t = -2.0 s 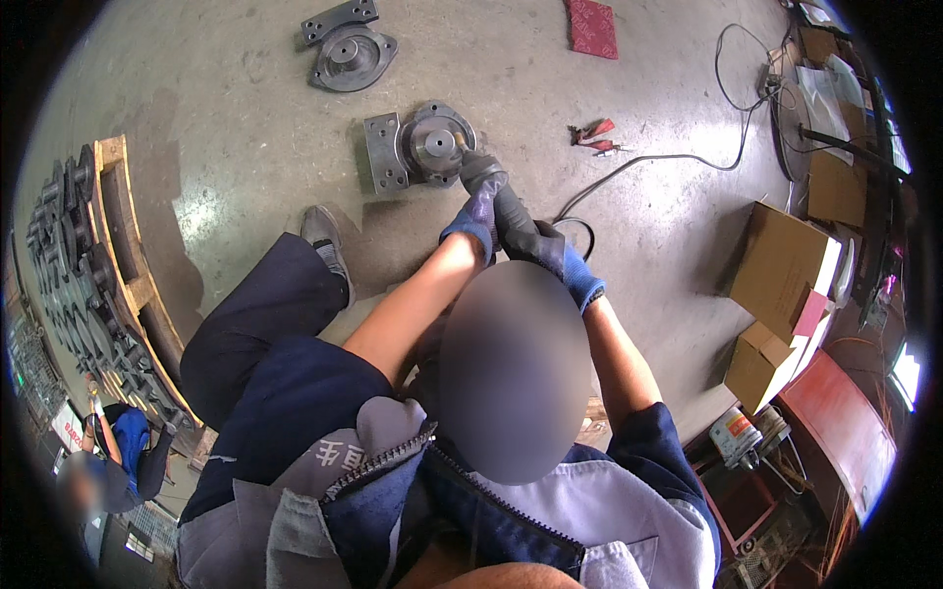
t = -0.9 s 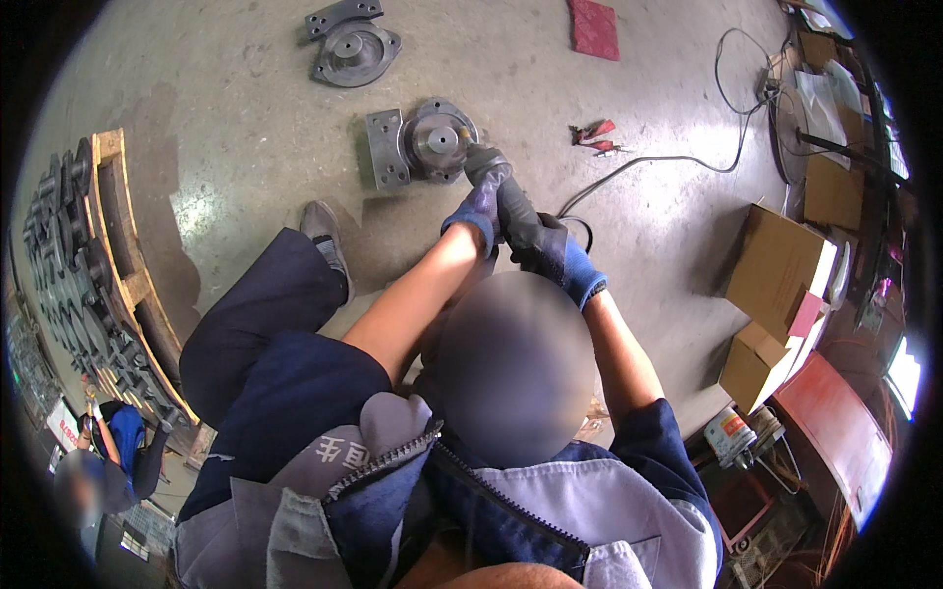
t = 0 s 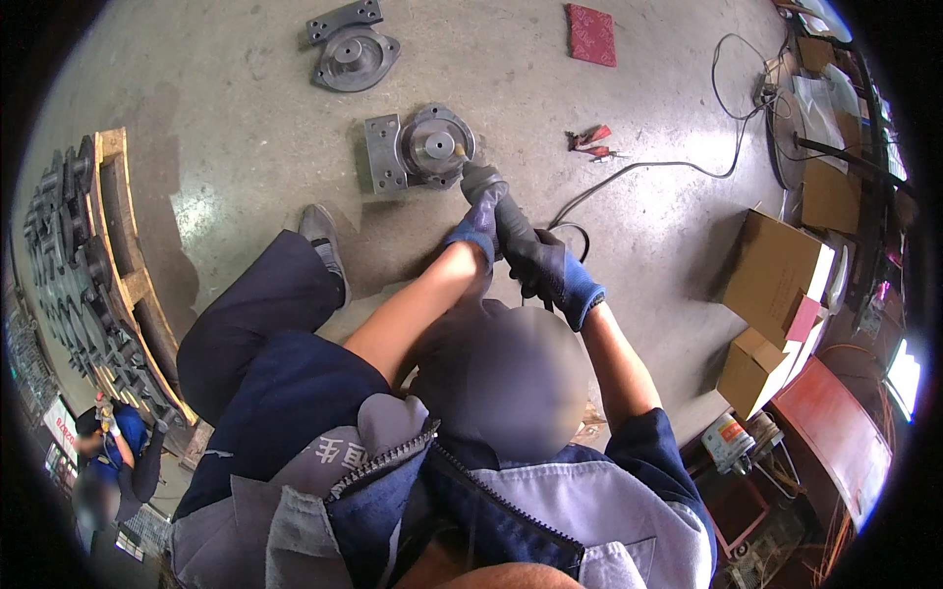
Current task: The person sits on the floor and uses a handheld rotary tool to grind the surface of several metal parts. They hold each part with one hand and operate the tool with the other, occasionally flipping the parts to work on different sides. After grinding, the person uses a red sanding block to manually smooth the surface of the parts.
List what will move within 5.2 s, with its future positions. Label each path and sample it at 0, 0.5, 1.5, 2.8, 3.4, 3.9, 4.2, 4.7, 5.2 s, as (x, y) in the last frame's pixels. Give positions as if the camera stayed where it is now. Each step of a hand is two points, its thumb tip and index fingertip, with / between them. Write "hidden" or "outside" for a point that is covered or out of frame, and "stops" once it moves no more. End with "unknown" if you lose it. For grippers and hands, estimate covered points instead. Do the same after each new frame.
gray corded rotary grinder: (505, 216) (503, 218) (532, 220) (497, 231) (477, 227) (486, 227) (487, 226) (493, 222) (493, 222)
left hand: (496, 183)/(512, 208) (493, 183)/(513, 205) (458, 150)/(437, 137) (442, 167)/(415, 138) (467, 198)/(468, 212) (474, 187)/(489, 196) (478, 194)/(490, 194) stops
right hand: (513, 245)/(513, 246) (513, 252)/(509, 247) (536, 268)/(530, 257) (503, 264)/(507, 267) (475, 261)/(487, 264) (519, 262)/(508, 247) (514, 267)/(510, 259) (517, 254)/(515, 258) (514, 249)/(514, 251)

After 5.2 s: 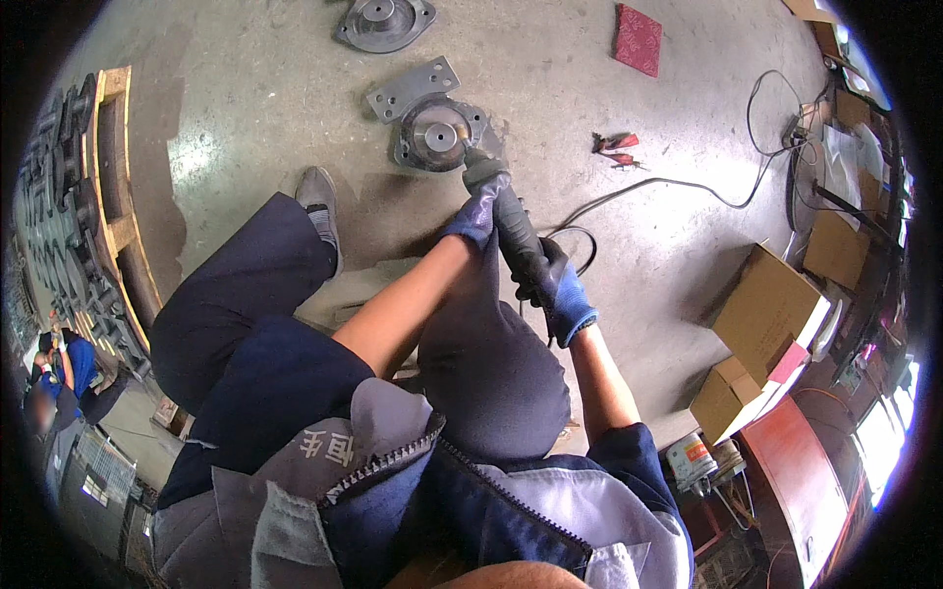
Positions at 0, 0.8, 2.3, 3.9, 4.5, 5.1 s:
gray corded rotary grinder: (507, 214) (505, 219) (503, 222) (560, 202) (562, 227) (533, 230)
gray flanged metal part with bracket: (433, 124) (433, 124) (433, 124) (433, 124) (443, 118) (446, 102)
left hand: (500, 176)/(514, 184) (492, 184)/(511, 193) (500, 179)/(520, 206) (572, 172)/(578, 177) (474, 156)/(430, 137) (436, 128)/(450, 99)
right hand: (526, 248)/(523, 248) (528, 255)/(525, 258) (513, 259)/(512, 261) (556, 270)/(556, 253) (543, 254)/(544, 253) (522, 265)/(531, 261)

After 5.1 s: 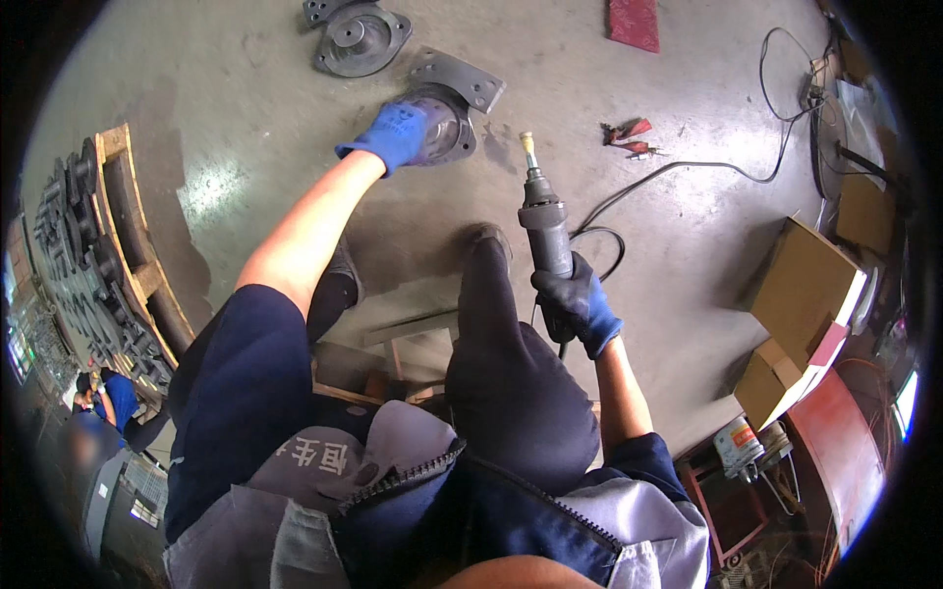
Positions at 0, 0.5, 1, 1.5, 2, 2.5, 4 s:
gray corded rotary grinder: (547, 239) (520, 217) (510, 224) (480, 227) (480, 222) (485, 226) (484, 217)
left hand: (434, 144)/(444, 111) (448, 146)/(408, 112) (440, 140)/(412, 117) (478, 190)/(491, 185) (477, 178)/(497, 185) (479, 183)/(496, 187) (476, 171)/(504, 192)
right hand: (539, 277)/(550, 271) (514, 261)/(523, 256) (503, 268)/(512, 261) (476, 244)/(470, 240) (502, 291)/(497, 260) (499, 271)/(497, 267) (489, 257)/(496, 260)

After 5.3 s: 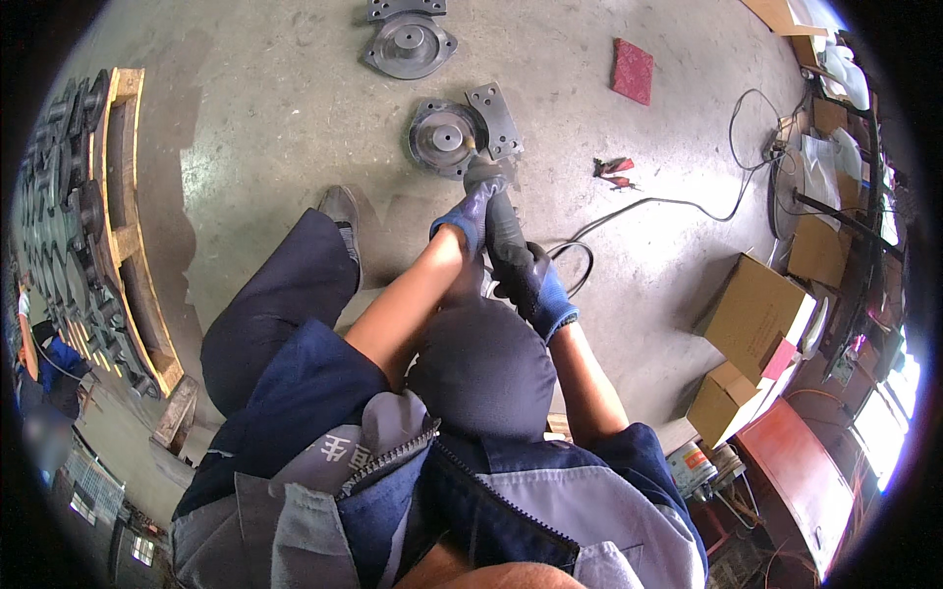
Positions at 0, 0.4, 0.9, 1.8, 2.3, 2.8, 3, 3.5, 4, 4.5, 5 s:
gray corded rotary grinder: (500, 216) (498, 201) (510, 191) (500, 217) (497, 201) (503, 189) (501, 197) (549, 209) (559, 231) (532, 235) (500, 217)
left hand: (494, 179)/(511, 200) (490, 161)/(504, 176) (493, 153)/(511, 164) (496, 178)/(510, 201) (491, 160)/(507, 179) (492, 151)/(512, 168) (486, 155)/(508, 168) (558, 186)/(563, 187) (477, 142)/(451, 128) (457, 147)/(457, 108) (494, 183)/(505, 196)
right hand: (504, 252)/(504, 255) (503, 235)/(506, 234) (526, 222)/(522, 221) (507, 256)/(506, 255) (499, 240)/(503, 237) (510, 223)/(510, 223) (516, 233)/(513, 229) (546, 245)/(541, 236) (547, 263)/(547, 258) (528, 266)/(531, 261) (497, 241)/(488, 241)

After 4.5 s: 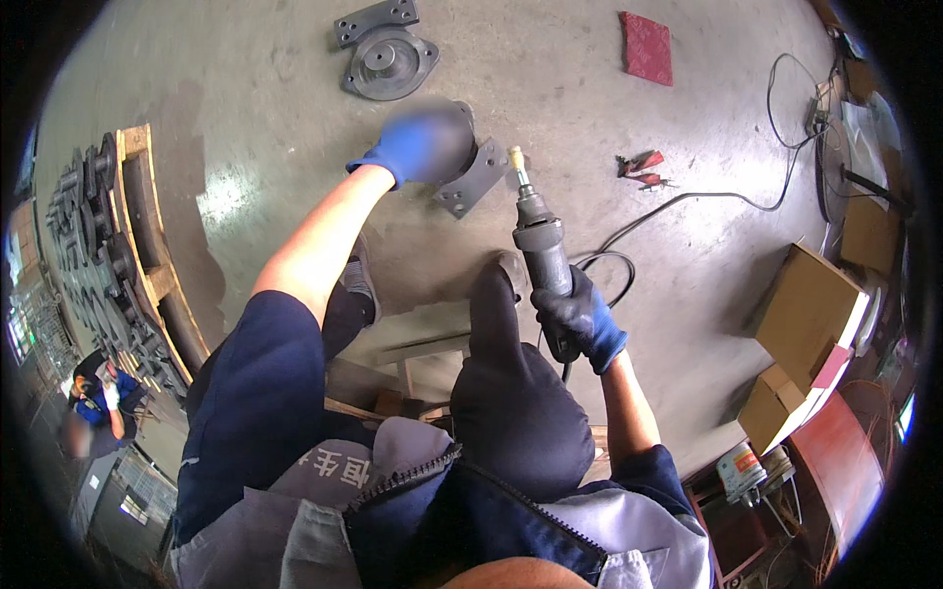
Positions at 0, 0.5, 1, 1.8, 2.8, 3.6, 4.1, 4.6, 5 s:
gray corded rotary grinder: (544, 258) (507, 240) (487, 229) (495, 228) (499, 197) (498, 212) (494, 203) (498, 186) (500, 180)
left hand: (453, 166)/(451, 122) (491, 206)/(512, 215) (479, 191)/(498, 198) (482, 184)/(499, 192) (481, 154)/(501, 164) (479, 167)/(499, 181) (482, 162)/(502, 172) (482, 143)/(509, 153) (480, 138)/(510, 149)
right hand: (538, 294)/(545, 285) (504, 268)/(499, 265) (495, 274)/(481, 244) (505, 298)/(496, 288) (499, 258)/(508, 249) (492, 276)/(498, 268) (486, 277)/(494, 252) (503, 267)/(507, 232) (513, 245)/(513, 227)

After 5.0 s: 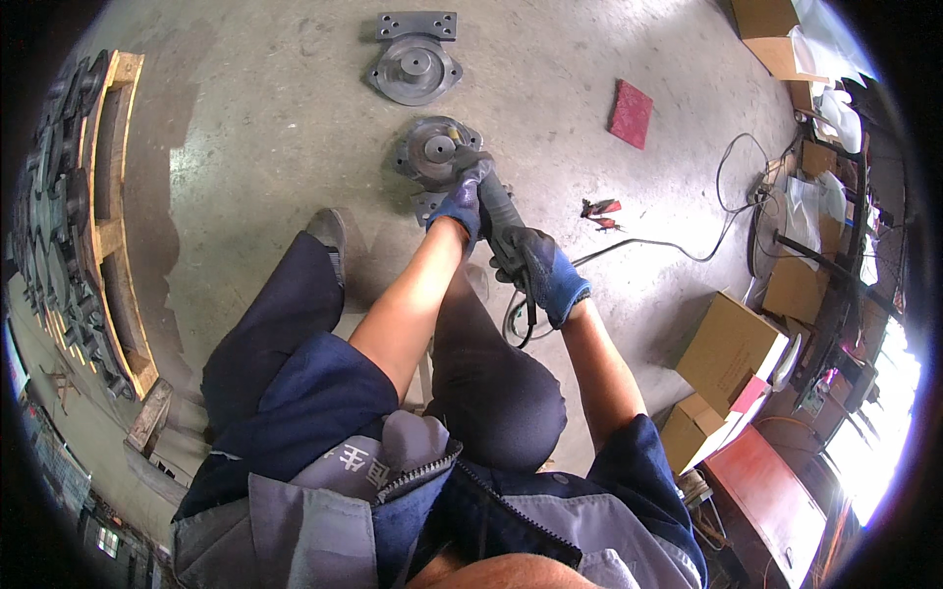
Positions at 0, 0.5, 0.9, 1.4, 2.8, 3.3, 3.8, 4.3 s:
gray corded rotary grinder: (495, 202) (498, 231) (493, 204) (494, 223) (473, 244) (474, 244) (490, 236) (490, 227)
left hand: (484, 161)/(504, 177) (489, 185)/(504, 200) (485, 163)/(501, 177) (487, 180)/(499, 196) (456, 196)/(475, 213) (462, 197)/(480, 214) (481, 190)/(493, 208) (482, 185)/(494, 198)
right hand: (502, 260)/(500, 245) (498, 293)/(500, 276) (502, 263)/(500, 247) (497, 286)/(498, 271) (475, 285)/(477, 283) (485, 276)/(482, 285) (489, 282)/(490, 278) (502, 265)/(495, 263)

